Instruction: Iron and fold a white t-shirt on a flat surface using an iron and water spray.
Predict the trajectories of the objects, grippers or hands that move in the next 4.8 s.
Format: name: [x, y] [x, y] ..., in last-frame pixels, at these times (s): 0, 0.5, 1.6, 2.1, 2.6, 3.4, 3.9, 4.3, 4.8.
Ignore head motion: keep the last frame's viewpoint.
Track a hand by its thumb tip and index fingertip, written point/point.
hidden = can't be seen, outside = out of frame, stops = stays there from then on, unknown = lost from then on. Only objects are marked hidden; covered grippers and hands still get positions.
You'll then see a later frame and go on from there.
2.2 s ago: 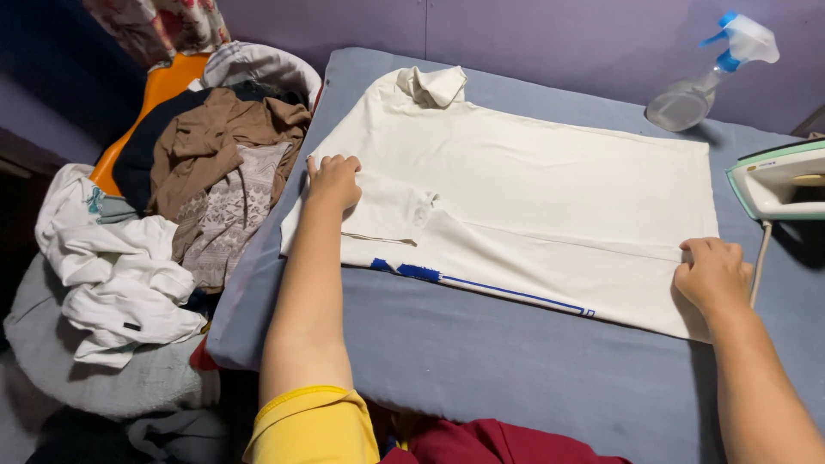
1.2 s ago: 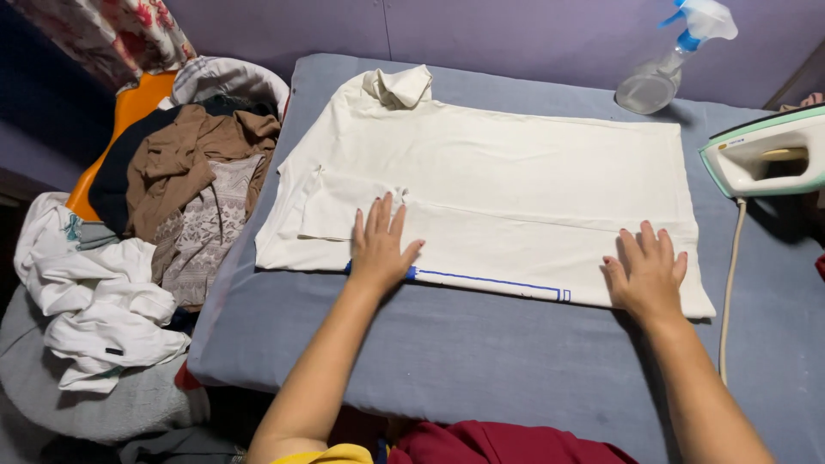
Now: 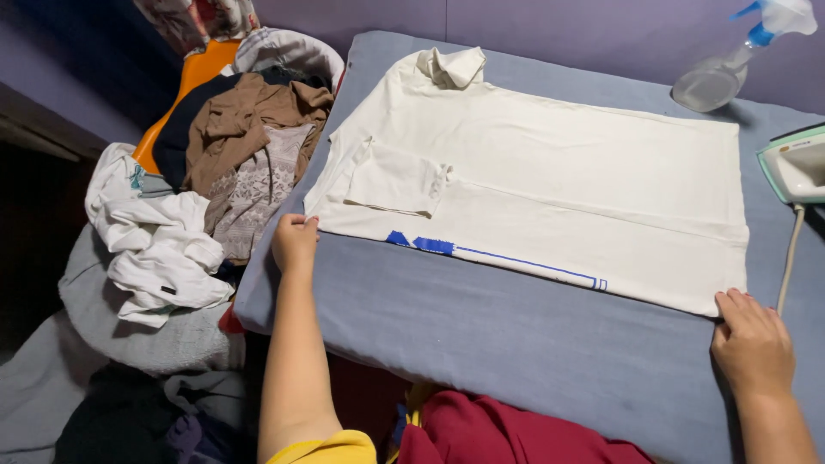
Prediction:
white t-shirt with blue print: [534, 180] [524, 197] [523, 212] [523, 212] [523, 212] [504, 205] stops
white and mint green iron: [797, 168] [797, 168] [797, 168] [797, 168] [660, 198] [394, 209] [375, 197] [374, 201] [384, 215]
left hand: [316, 218]/[304, 222] [285, 232]/[276, 230] [523, 272]/[510, 230] [462, 248]/[456, 243] [362, 173]/[345, 163] [344, 168]/[336, 175] [337, 187]/[330, 189] [328, 189]/[323, 193] [332, 210]/[318, 206]
right hand: [728, 317]/[726, 308] [763, 335]/[754, 321] [690, 284]/[728, 260] unknown

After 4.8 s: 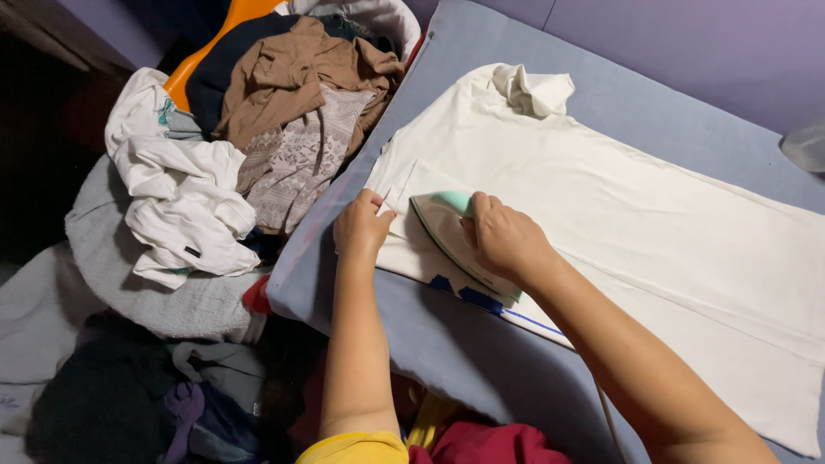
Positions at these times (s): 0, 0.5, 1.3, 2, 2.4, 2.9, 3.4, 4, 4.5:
white and mint green iron: [460, 238] [463, 246] [474, 261] [479, 257] [476, 209] [563, 308] [625, 333] [768, 398] [798, 453]
left hand: [393, 211]/[378, 203] [383, 205]/[370, 201] [364, 215]/[354, 222] [394, 225]/[385, 224] [401, 230]/[393, 225] [466, 231]/[446, 200] [482, 242]/[457, 201] [588, 352]/[581, 291] [622, 405]/[625, 342]
right hand: [463, 216]/[480, 214] [464, 230]/[481, 222] [480, 254]/[498, 240] [481, 242]/[504, 234] [475, 183]/[496, 178] [580, 286]/[602, 278] [640, 321]/[662, 315] [792, 387]/outside [805, 460]/outside

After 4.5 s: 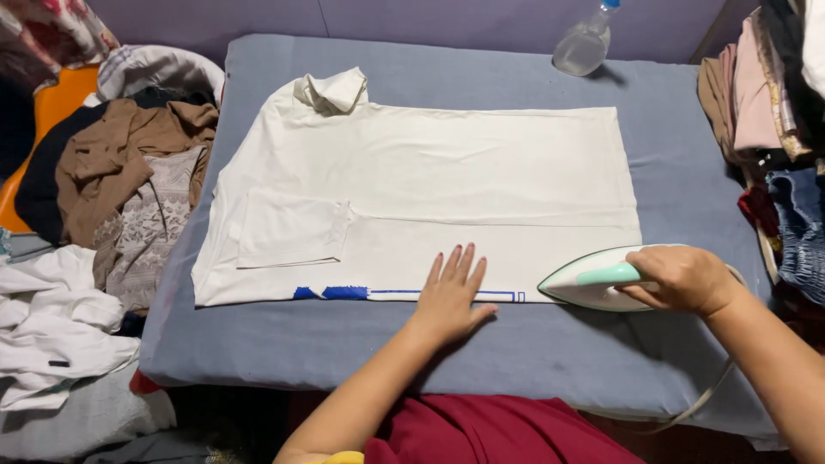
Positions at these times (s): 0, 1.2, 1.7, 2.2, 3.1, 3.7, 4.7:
white t-shirt with blue print: [423, 204] [423, 204] [423, 204] [438, 198] [442, 229] [430, 223] [425, 218]
white and mint green iron: [608, 278] [702, 87] [655, 108] stops
left hand: [492, 308]/[474, 255] [488, 257]/[484, 248] [354, 104]/[321, 58] [282, 66]/[279, 61] [248, 275]/[244, 253] [246, 138]/[237, 159] [264, 175]/[229, 176]
right hand: [620, 282]/[630, 257] [722, 111]/[756, 106] [654, 144]/[656, 142] [592, 110]/[593, 98] [616, 232]/[613, 219] [575, 173]/[599, 148] [505, 176]/[512, 154]

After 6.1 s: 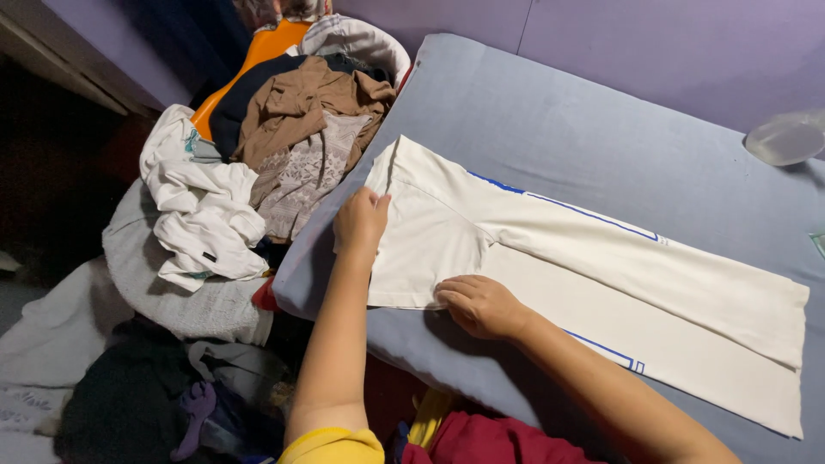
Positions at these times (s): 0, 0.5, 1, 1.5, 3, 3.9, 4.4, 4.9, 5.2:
white t-shirt with blue print: [567, 273] [568, 280] [567, 272] [567, 272] [582, 286] [573, 272] [569, 281] stops
left hand: [389, 196]/[375, 202] [403, 151]/[388, 144] [502, 202]/[491, 181] [528, 244]/[514, 201] [569, 258]/[541, 217] [585, 285]/[562, 250] [560, 245]/[539, 220] [565, 265]/[543, 222] [546, 248]/[516, 214]
right hand: [456, 306]/[444, 294] [684, 269]/[699, 249] [682, 276]/[700, 251] [701, 302]/[736, 284] [678, 283]/[685, 263] [566, 208]/[566, 206] [606, 251]/[609, 238] [711, 301]/[731, 278] [744, 317]/[771, 296]

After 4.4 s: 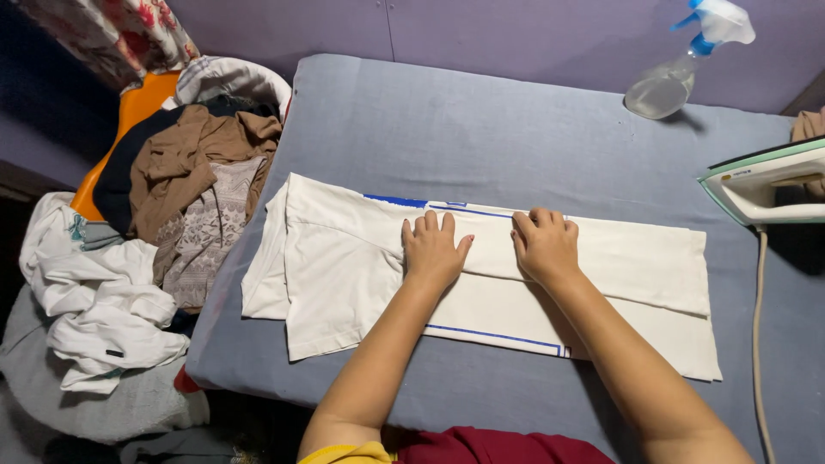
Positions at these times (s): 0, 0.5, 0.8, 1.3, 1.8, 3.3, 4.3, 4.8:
left hand: [472, 239]/[448, 219] [480, 257]/[451, 220] [457, 246]/[424, 218] [424, 238]/[400, 220] [378, 258]/[352, 225] [306, 200]/[302, 203] [340, 211]/[311, 186] [371, 216]/[336, 186]
right hand: [515, 233]/[516, 220] [621, 256]/[635, 229] [653, 264]/[672, 237] [594, 252]/[591, 231] [656, 246]/[678, 226] [387, 201]/[388, 200] [429, 258]/[439, 219] [607, 268]/[639, 238]

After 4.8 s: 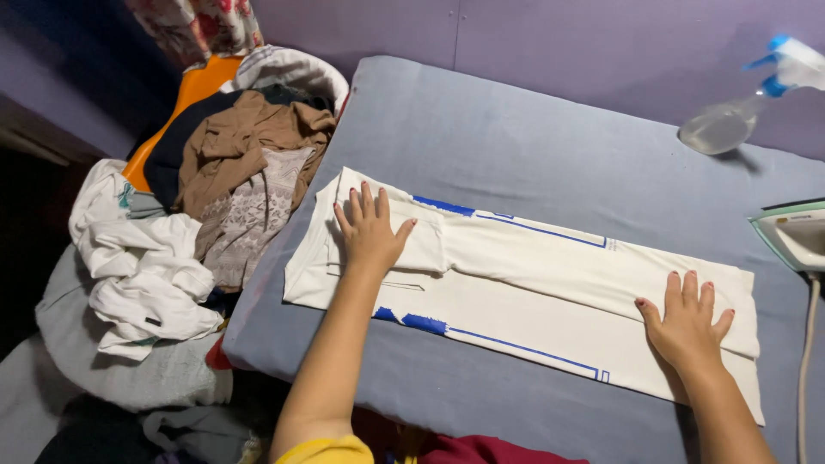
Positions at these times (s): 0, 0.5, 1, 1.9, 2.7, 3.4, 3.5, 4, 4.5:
clear spray bottle with blue nozzle: [740, 112] [740, 112] [683, 173] [512, 355] [728, 443] [819, 377] [806, 284] [749, 121] [766, 121]
left hand: [408, 222]/[377, 189] [427, 244]/[393, 213] [422, 245]/[389, 212] [366, 281]/[329, 257] [367, 283]/[330, 258] [369, 289]/[332, 263] [396, 290]/[364, 262] [481, 278]/[487, 264] [481, 265]/[482, 260]
right hand: [638, 301]/[673, 275] [722, 129]/[773, 109] unknown

